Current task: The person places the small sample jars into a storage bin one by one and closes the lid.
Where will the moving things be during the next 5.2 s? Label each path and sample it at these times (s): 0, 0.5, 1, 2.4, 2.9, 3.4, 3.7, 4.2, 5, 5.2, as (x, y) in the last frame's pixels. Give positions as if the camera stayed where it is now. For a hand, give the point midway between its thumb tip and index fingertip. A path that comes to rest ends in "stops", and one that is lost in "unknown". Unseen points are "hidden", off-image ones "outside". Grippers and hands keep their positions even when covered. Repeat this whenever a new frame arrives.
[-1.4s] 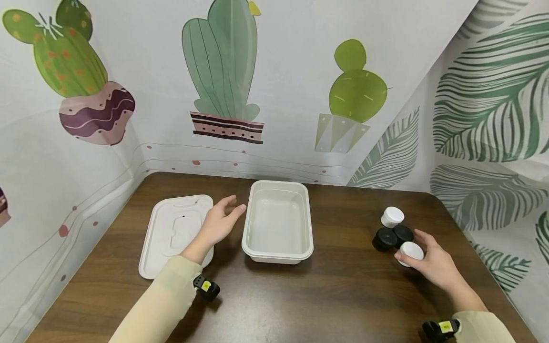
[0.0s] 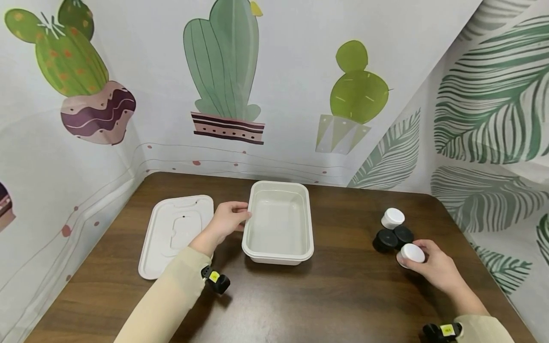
small white jar: (411, 255) (411, 256) (410, 256) (410, 247) (411, 243) (411, 238) (407, 236) (401, 236) (384, 231) (382, 229)
right hand: (410, 254) (411, 256) (411, 256) (410, 246) (412, 242) (412, 235) (409, 233) (403, 232) (387, 229) (384, 228)

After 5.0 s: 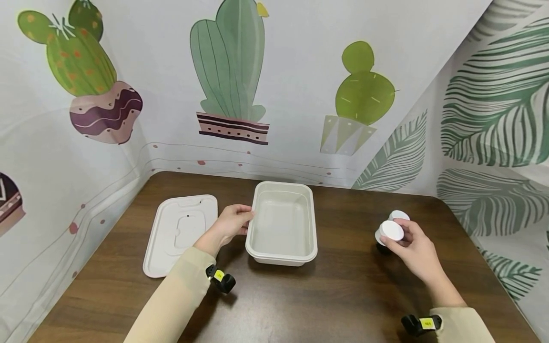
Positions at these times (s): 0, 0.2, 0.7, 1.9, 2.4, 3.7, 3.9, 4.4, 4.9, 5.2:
small white jar: (389, 233) (387, 232) (378, 228) (368, 229) (364, 230) (353, 228) stops
right hand: (392, 232) (389, 230) (379, 225) (369, 228) (364, 228) (354, 227) (354, 227) (352, 227) stops

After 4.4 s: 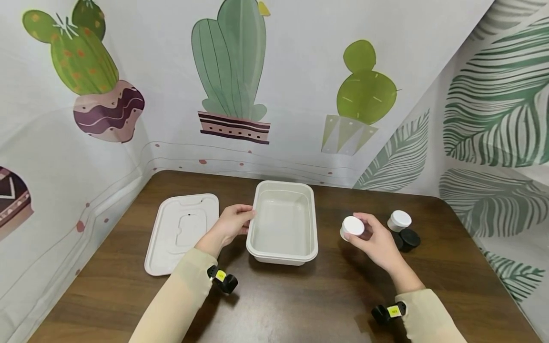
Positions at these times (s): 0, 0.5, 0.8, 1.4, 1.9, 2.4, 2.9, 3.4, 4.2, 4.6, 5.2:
small white jar: (352, 229) (351, 228) (350, 228) (347, 226) (345, 226) (340, 223) (337, 223) (333, 222) (326, 218) (320, 216) (314, 214)
right hand: (353, 227) (351, 226) (350, 227) (347, 225) (344, 224) (339, 221) (336, 221) (333, 220) (325, 218) (318, 216) (312, 214)

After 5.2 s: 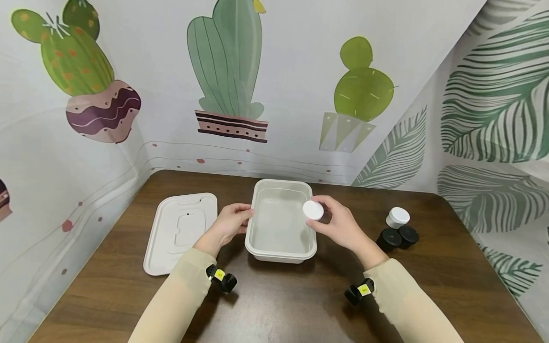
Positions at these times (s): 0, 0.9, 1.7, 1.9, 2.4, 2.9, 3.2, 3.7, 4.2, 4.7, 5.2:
small white jar: (312, 212) (303, 211) (292, 209) (289, 210) (279, 211) (275, 209) (275, 208) (272, 207) (272, 205) (274, 204) (272, 195)
right hand: (311, 212) (301, 210) (290, 209) (286, 209) (277, 211) (273, 209) (272, 207) (270, 206) (271, 203) (271, 201) (270, 193)

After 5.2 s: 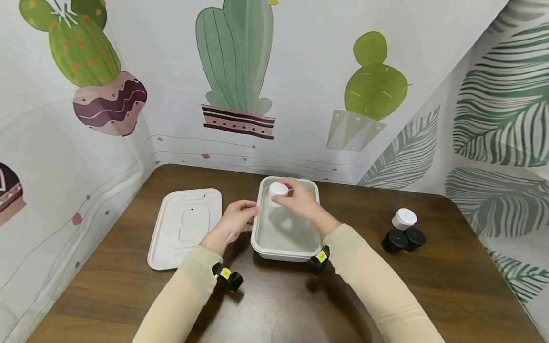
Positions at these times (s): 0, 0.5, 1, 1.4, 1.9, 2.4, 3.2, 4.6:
small white jar: (278, 192) (278, 187) (276, 182) (276, 183) (276, 189) (277, 197) (277, 198) (277, 203)
right hand: (276, 190) (276, 184) (274, 178) (273, 181) (274, 187) (274, 197) (275, 198) (275, 203)

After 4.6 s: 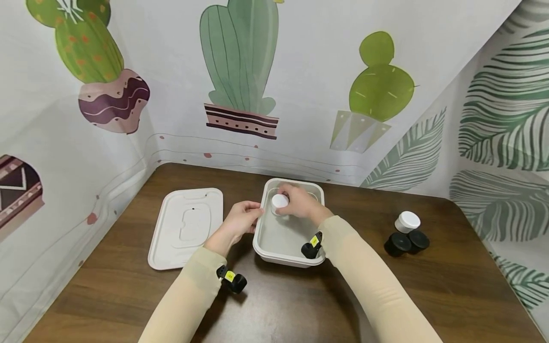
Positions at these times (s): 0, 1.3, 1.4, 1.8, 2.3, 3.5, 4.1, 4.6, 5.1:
right hand: (278, 204) (277, 204) (277, 203) (276, 200) (279, 193) (303, 190) (311, 195) (316, 199) (322, 204)

